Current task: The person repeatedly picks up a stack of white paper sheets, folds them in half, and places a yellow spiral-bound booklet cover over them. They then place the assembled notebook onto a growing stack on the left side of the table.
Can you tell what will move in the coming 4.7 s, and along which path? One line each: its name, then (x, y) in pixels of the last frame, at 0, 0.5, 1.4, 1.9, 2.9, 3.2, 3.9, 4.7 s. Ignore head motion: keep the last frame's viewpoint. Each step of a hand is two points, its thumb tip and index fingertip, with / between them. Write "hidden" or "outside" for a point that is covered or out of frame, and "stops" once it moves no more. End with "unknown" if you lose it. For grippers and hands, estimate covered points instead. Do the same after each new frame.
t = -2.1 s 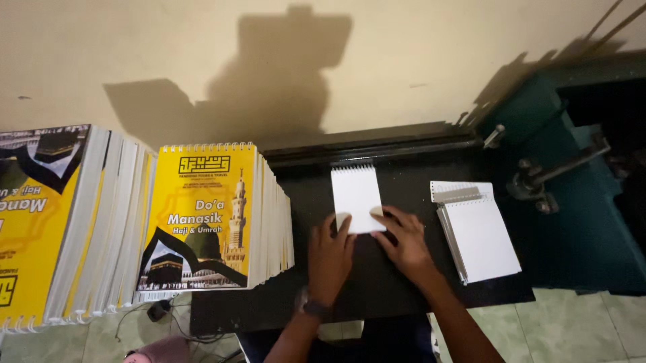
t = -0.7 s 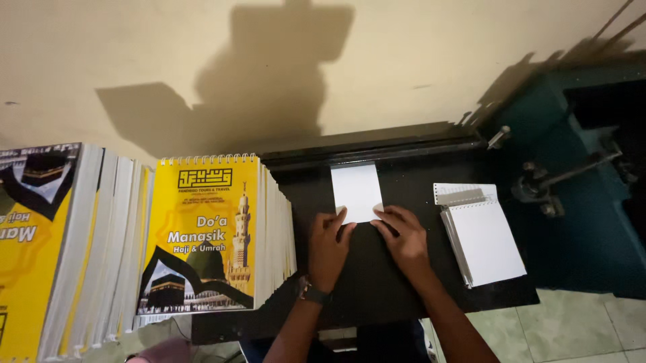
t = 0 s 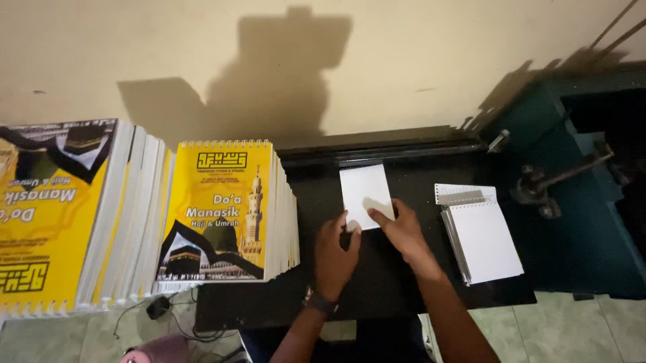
spiral booklet with yellow cover and white pages: (366, 197) (392, 253) (398, 267) (399, 264) (363, 280) (371, 298) (386, 244) (378, 255)
left hand: (358, 227)/(346, 209) (352, 247)/(352, 235) (361, 252)/(352, 243) (367, 267)/(354, 258) (339, 261)/(379, 255) (355, 281)/(394, 285) (357, 280)/(350, 249) (306, 310)/(333, 275)
right hand: (370, 210)/(382, 205) (411, 240)/(405, 230) (412, 260)/(417, 262) (413, 256)/(417, 255) (381, 324)/(371, 279) (423, 258)/(420, 257) (412, 276)/(410, 261) (405, 296)/(387, 268)

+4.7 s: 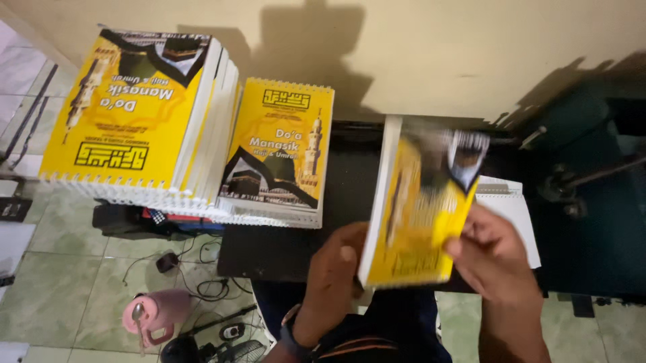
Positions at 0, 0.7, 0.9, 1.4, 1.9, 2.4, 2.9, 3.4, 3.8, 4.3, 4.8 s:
spiral booklet with yellow cover and white pages: (424, 207) (272, 132) (269, 134) (271, 142) (217, 140) stops
spiral booklet with yellow cover and white pages: (515, 220) (515, 220) (515, 220) (515, 220) (515, 220) (500, 252) (385, 277) (372, 285) (372, 233) (373, 194) (375, 179)
left hand: (348, 249)/(370, 229) (306, 236)/(302, 224) (299, 216)/(305, 211) (300, 213)/(300, 211) (328, 255)/(305, 261) (404, 270)/(406, 244) (372, 259)/(378, 249) (365, 262)/(375, 247) (368, 226)/(366, 212) (362, 229)/(364, 213) (364, 211)/(366, 198)
right hand: (448, 245)/(432, 220) (304, 89)/(315, 48) (295, 92)/(296, 76) (293, 101)/(294, 83) (414, 165)/(446, 133) (475, 252)/(480, 235) (418, 273)/(423, 251) (383, 260)/(377, 243) (387, 205)/(383, 196) (380, 169)/(383, 155) (386, 217)/(386, 196)

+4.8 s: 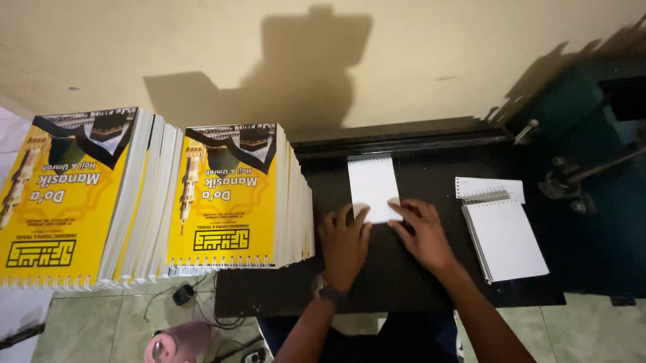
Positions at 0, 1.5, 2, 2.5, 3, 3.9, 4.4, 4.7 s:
spiral booklet with yellow cover and white pages: (374, 190) (373, 181) (372, 181) (393, 211) (405, 252) (403, 261) (407, 254) (408, 255)
left hand: (369, 222)/(369, 209) (367, 215)/(364, 199) (365, 210)/(361, 195) (363, 235)/(354, 213) (373, 248)/(369, 236) (377, 251)/(360, 247) (376, 252)/(370, 250) (383, 257)/(366, 258)
right hand: (390, 224)/(387, 204) (391, 214)/(391, 201) (387, 211)/(394, 192) (400, 227)/(409, 222) (422, 242)/(424, 233) (413, 250)/(422, 250) (423, 245)/(428, 249) (423, 244)/(430, 247)

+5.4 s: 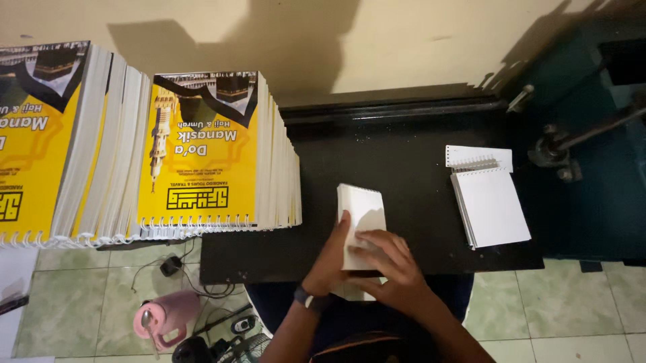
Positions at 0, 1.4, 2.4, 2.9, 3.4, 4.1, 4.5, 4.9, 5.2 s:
spiral booklet with yellow cover and white pages: (362, 228) (402, 218) (209, 139) (203, 150) stops
spiral booklet with white pages: (492, 207) (492, 207) (492, 207) (492, 207) (492, 207) (473, 217) (384, 247) (368, 263) (368, 262)
left hand: (359, 245)/(347, 214) (312, 230)/(343, 215) (328, 234)/(343, 223) (330, 234)/(339, 226) (332, 233)/(339, 225) (332, 236)/(340, 227) (367, 242)/(369, 223) (361, 249)/(361, 236) (360, 247)/(362, 238)
right hand: (347, 280)/(352, 250) (441, 232)/(443, 219) (266, 125)/(293, 74) (219, 159)/(214, 90) (334, 144)/(350, 95) (447, 216)/(461, 196) (416, 237)/(405, 227) (382, 229)/(374, 220) (384, 232)/(378, 221)

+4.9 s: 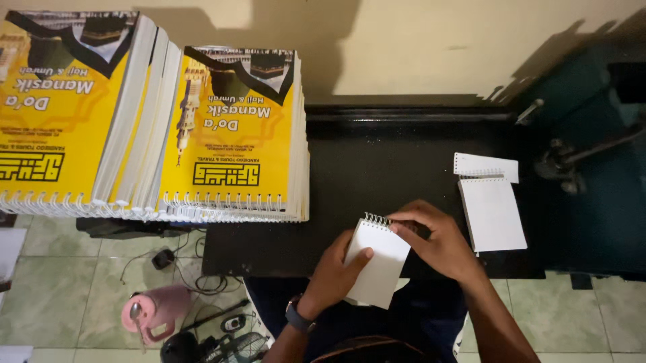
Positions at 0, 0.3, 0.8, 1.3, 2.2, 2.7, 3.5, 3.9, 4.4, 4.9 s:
spiral booklet with white pages: (378, 262) (377, 261) (376, 250) (374, 197) (377, 150) (377, 151) (376, 152) stops
left hand: (371, 248)/(369, 235) (371, 246)/(370, 238) (368, 235)/(367, 227) (375, 227)/(363, 191) (375, 180)/(370, 159) (366, 182)/(361, 167) (367, 183)/(363, 168) (365, 184)/(361, 169) (365, 179)/(359, 165) (365, 186)/(362, 170)
right hand: (394, 228)/(386, 219) (395, 232)/(389, 221) (393, 221)/(389, 213) (373, 169)/(369, 165) (388, 184)/(387, 165) (387, 183)/(388, 169) (385, 185)/(385, 170) (386, 185)/(385, 172) (387, 185)/(385, 170) (387, 178)/(397, 163)

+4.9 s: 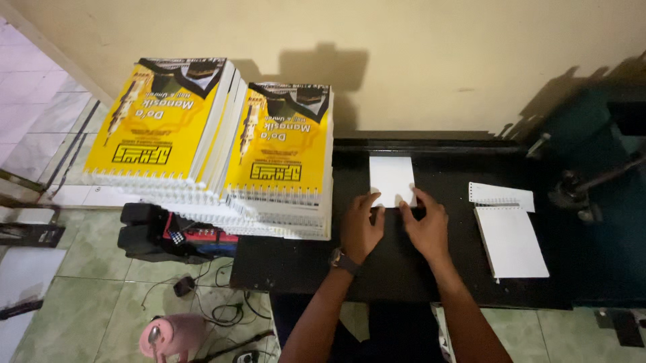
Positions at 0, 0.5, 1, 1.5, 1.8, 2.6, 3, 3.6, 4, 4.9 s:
spiral booklet with white pages: (392, 180) (397, 204) (414, 229) (419, 231) (418, 230) (410, 235) (411, 236) (416, 232) (417, 232) (385, 237)
left hand: (383, 209)/(380, 194) (376, 228)/(372, 210) (377, 215)/(378, 208) (388, 221)/(379, 213) (379, 214)/(379, 215) (380, 221)/(370, 220) (386, 227)/(372, 231) (382, 222)/(378, 220) (386, 229)/(376, 229) (379, 246)/(370, 213)
right hand: (403, 202)/(412, 189) (401, 216)/(408, 209) (435, 220)/(431, 221) (429, 220)/(436, 218) (426, 220)/(435, 219) (417, 227)/(428, 229) (422, 231)/(427, 221) (425, 227)/(433, 229) (423, 225)/(431, 224) (386, 284)/(388, 251)

